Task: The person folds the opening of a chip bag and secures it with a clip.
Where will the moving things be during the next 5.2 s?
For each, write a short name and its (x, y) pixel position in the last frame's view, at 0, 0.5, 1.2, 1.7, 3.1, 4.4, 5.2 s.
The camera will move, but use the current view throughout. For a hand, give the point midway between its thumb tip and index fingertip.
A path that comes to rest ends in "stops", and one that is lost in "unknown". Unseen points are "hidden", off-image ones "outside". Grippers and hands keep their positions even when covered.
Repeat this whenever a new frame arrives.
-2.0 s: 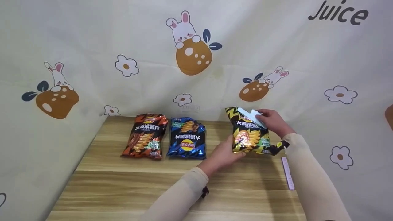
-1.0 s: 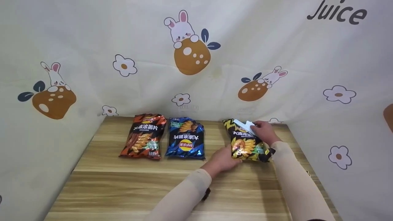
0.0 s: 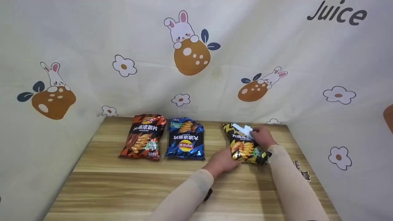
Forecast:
left hand: (235, 159) (234, 160) (229, 157) (215, 144) (176, 137) (172, 132) (174, 131)
right hand: (248, 133) (248, 134) (250, 128) (235, 129) (217, 143) (201, 136) (195, 134)

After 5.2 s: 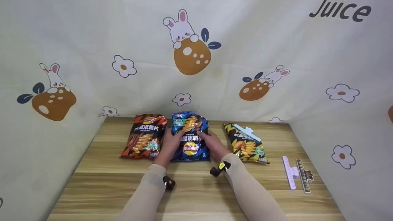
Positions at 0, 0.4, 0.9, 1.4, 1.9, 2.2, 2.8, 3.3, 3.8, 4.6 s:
blue chip bag: (190, 138) (191, 138) (191, 138) (194, 136) (198, 134) (202, 133) (207, 135) (209, 136) (209, 140) (208, 153)
left hand: (175, 131) (179, 129) (183, 130) (185, 131) (190, 130) (194, 129) (199, 131) (201, 132) (201, 137) (202, 151)
right hand: (196, 133) (193, 133) (193, 134) (196, 133) (202, 131) (205, 132) (211, 134) (212, 135) (211, 141) (210, 153)

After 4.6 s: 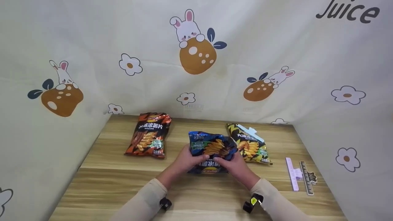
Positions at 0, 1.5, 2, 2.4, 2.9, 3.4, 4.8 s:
left hand: (205, 150) (202, 141) (208, 141) (215, 141) (214, 144) (211, 147) (210, 147)
right hand: (213, 152) (214, 158) (214, 157) (214, 158) (215, 157) (215, 158) (230, 158)

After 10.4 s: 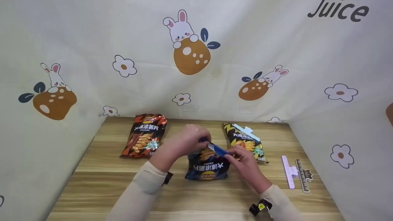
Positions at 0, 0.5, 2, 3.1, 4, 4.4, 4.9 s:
purple bag clip: (290, 171) (290, 171) (288, 171) (280, 168) (261, 146) (251, 145) (236, 149)
right hand: (223, 157) (238, 155) (287, 173) (282, 164) (265, 145) (253, 146) (237, 149)

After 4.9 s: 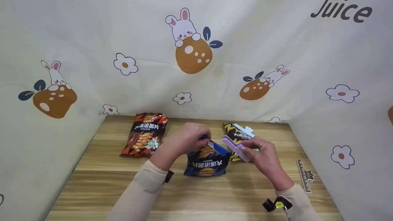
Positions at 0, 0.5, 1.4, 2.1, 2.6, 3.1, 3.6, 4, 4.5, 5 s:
purple bag clip: (237, 149) (226, 150) (224, 150) (224, 150) (224, 151) (225, 151) (221, 148) stops
left hand: (206, 142) (207, 142) (208, 142) (203, 139) (203, 138) (204, 138) (205, 139) (205, 137) (206, 134) (195, 147)
right hand: (238, 149) (229, 150) (226, 150) (226, 149) (226, 150) (226, 150) (222, 147) (221, 146) stops

